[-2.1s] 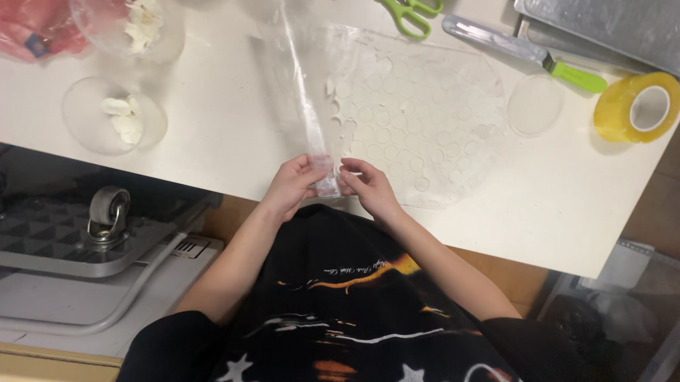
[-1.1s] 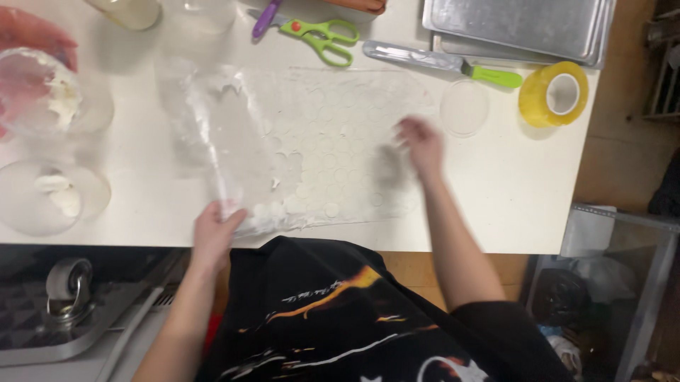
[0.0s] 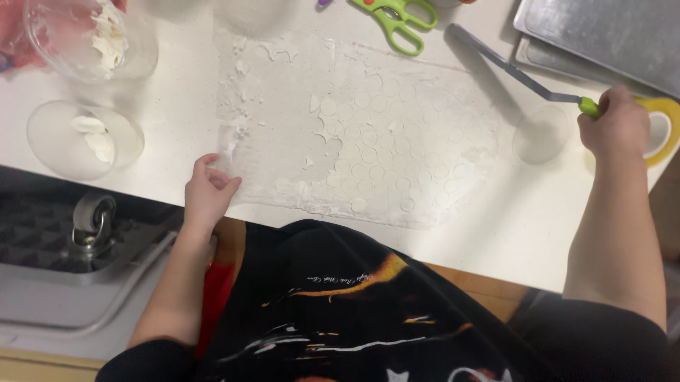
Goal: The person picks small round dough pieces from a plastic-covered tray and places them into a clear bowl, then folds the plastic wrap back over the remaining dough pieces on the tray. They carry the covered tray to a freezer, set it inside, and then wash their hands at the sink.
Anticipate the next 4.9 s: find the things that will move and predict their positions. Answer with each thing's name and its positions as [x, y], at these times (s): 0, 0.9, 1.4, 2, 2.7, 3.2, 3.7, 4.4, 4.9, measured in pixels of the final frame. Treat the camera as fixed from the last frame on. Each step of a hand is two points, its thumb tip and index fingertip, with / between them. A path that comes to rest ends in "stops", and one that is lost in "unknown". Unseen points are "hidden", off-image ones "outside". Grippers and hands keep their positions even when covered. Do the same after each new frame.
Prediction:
clear plastic sheet with white dough rounds: [356, 133] [335, 137] [322, 134] [341, 141] [338, 116] [329, 131] [319, 150] stops
offset spatula with green handle: [537, 85] [316, 244] [304, 238] [305, 237] [306, 240] [283, 234] [283, 235] [296, 238] [296, 249]
left hand: [238, 182]/[216, 158] [264, 190]/[275, 154] [260, 191]/[274, 153] [309, 179]/[326, 156] [424, 215]/[466, 185] unknown
right hand: [579, 120]/[596, 113] [316, 272]/[316, 286] [303, 264]/[302, 275] [311, 272]/[313, 281] [311, 269]/[312, 276] [282, 262]/[282, 272] [283, 275]/[281, 285] [295, 272]/[295, 283] [294, 280]/[289, 298]

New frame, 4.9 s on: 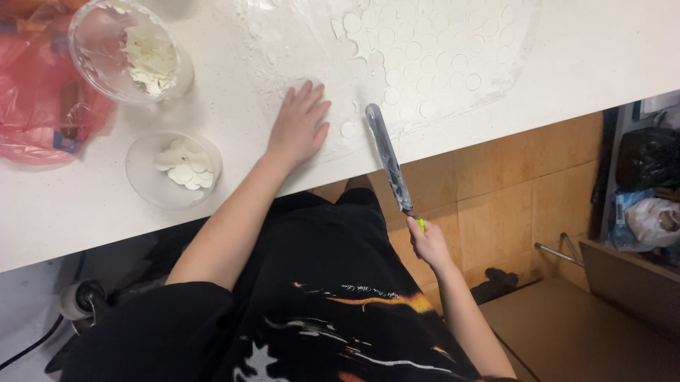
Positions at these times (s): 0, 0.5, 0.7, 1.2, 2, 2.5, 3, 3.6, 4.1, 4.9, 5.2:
offset spatula with green handle: [397, 180] [400, 178] [400, 179] [386, 187] [388, 183] [389, 166] [391, 165] [382, 177] [387, 189] [311, 147] [283, 125]
left hand: [326, 126]/[328, 104] [357, 129]/[355, 106] [354, 137]/[352, 125] [346, 149]/[343, 113] [343, 169]/[345, 98] [327, 110]/[329, 87] [338, 102]/[347, 79] [337, 101]/[348, 78] [325, 71]/[331, 57] [201, 87]/[126, 29] [154, 37]/outside
right hand: [407, 215]/[412, 233] [407, 213]/[410, 232] [407, 216]/[410, 235] [400, 219]/[404, 236] [401, 216]/[403, 227] [413, 196]/[426, 215] [413, 192]/[421, 203] [405, 203]/[418, 220] [403, 218]/[415, 243] [358, 171]/[382, 192] [335, 152]/[360, 177]

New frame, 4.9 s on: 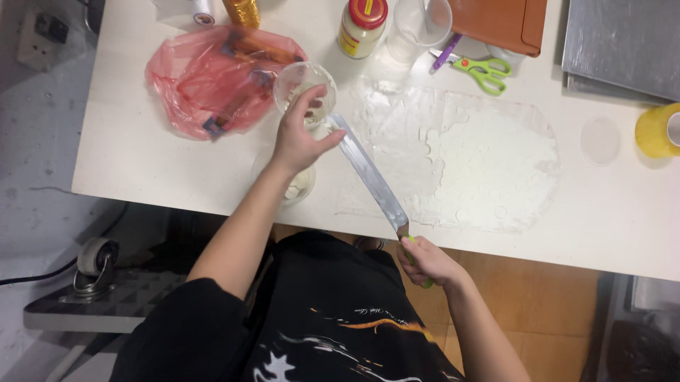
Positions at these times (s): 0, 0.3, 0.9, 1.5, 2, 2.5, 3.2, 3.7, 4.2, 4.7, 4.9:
clear plastic sheet with white dough rounds: [452, 159] [452, 159] [452, 159] [452, 159] [452, 159] [452, 159] [452, 159] [445, 163] [474, 160] [612, 74] [616, 33]
offset spatula with green handle: [386, 202] [380, 179] [412, 206] [462, 229] [562, 254] [569, 190] [595, 162] [576, 172] stops
left hand: [342, 134]/[323, 88] [329, 98]/[318, 58] [314, 93]/[307, 88] [296, 93]/[302, 81] [298, 92]/[306, 85] [472, 195]/[473, 186] [389, 208]/[382, 196] [364, 142]/[336, 135] [403, 136]/[397, 139] [556, 24]/[541, 29] outside
right hand: [404, 237]/[416, 262] [396, 214]/[406, 241] [417, 249]/[422, 274] [455, 269]/[448, 293] [532, 282]/[516, 299] [558, 225]/[561, 229] [584, 187]/[586, 184] [539, 168]/[530, 176] [567, 166]/[561, 171] outside outside

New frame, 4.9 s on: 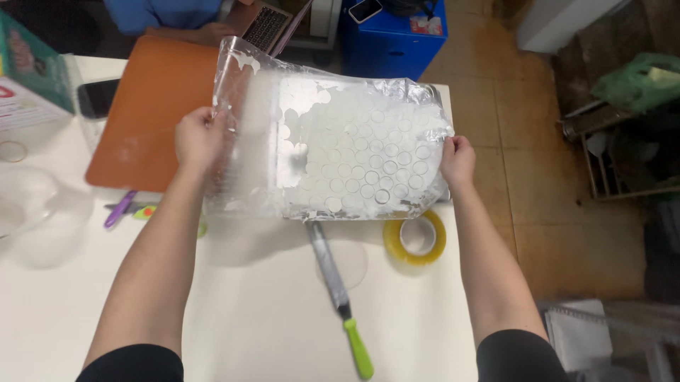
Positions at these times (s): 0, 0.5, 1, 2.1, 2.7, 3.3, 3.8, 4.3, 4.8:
clear plastic sheet with white dough rounds: [329, 143] [323, 139] [324, 135] outside outside outside outside outside outside
metal baking tray: [359, 138] [359, 138] [355, 138] outside outside outside outside outside outside
left hand: [226, 111]/[222, 115] [250, 146]/[224, 123] [264, 183]/[254, 185] outside outside outside outside outside outside
right hand: [446, 134]/[444, 141] [433, 144]/[444, 146] [435, 141]/[440, 155] outside outside outside outside outside outside

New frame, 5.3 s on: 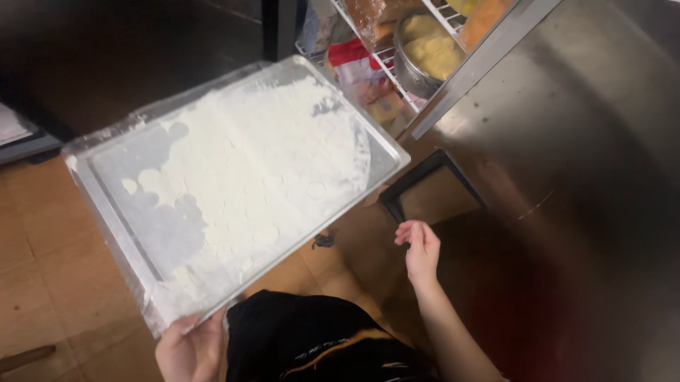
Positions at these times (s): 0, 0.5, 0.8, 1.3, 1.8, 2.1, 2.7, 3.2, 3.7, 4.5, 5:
clear plastic sheet with white dough rounds: [234, 186] [256, 61] [295, 16] outside outside [365, 5] [371, 6] [371, 6] hidden hidden hidden
metal baking tray: [239, 186] [284, 56] [335, 23] [361, 3] [380, 11] [399, 25] [399, 18] hidden hidden hidden hidden
dark steel freezer door: [127, 58] [127, 58] [127, 58] [127, 58] [127, 58] [127, 58] [127, 58] [127, 58] [103, 47] hidden hidden
left hand: [196, 317]/[177, 270] [252, 165]/[234, 127] [314, 114]/[296, 76] [367, 85]/[345, 54] [395, 74]/[387, 51] [421, 53]/[405, 33] [391, 114]/[398, 108] [140, 284]/[163, 280] [18, 346]/[34, 331] outside outside
right hand: [416, 224]/[403, 227] [388, 247]/[378, 251] [379, 263]/[369, 269] [387, 284]/[377, 288] [380, 288]/[371, 294] [376, 292]/[369, 296] [371, 288]/[365, 292] [300, 222]/[298, 225] [54, 131]/[59, 110] outside outside

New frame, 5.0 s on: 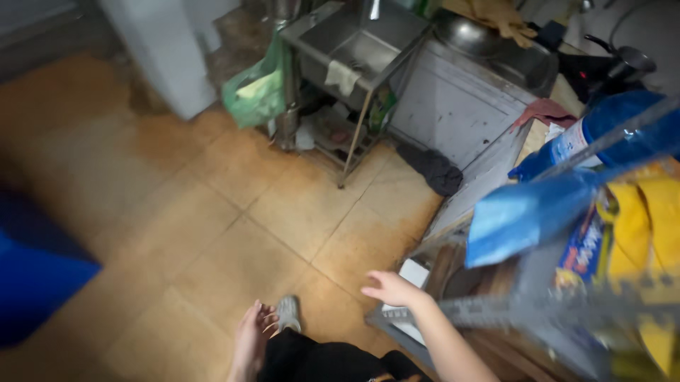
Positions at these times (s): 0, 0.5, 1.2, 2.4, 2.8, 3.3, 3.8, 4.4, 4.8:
red mesh scrubbing cloth: hidden outside outside outside outside [372, 51] [369, 49] [374, 47] [365, 51]
left hand: [259, 302]/[268, 306] [339, 167]/[343, 171] [367, 90]/[371, 92] [357, 75]/[360, 74] [362, 62]/[365, 64] [363, 51]/[365, 52] [367, 46]/[356, 55] [353, 56]/[362, 61] [350, 55]/[350, 63]
right hand: [364, 289]/[367, 273] [407, 170]/[408, 173] [424, 62]/[420, 67] [360, 70]/[362, 73] [351, 24]/[349, 18] [365, 69]/[363, 72] [355, 67]/[353, 76] [365, 55]/[357, 62] [352, 58]/[351, 70]

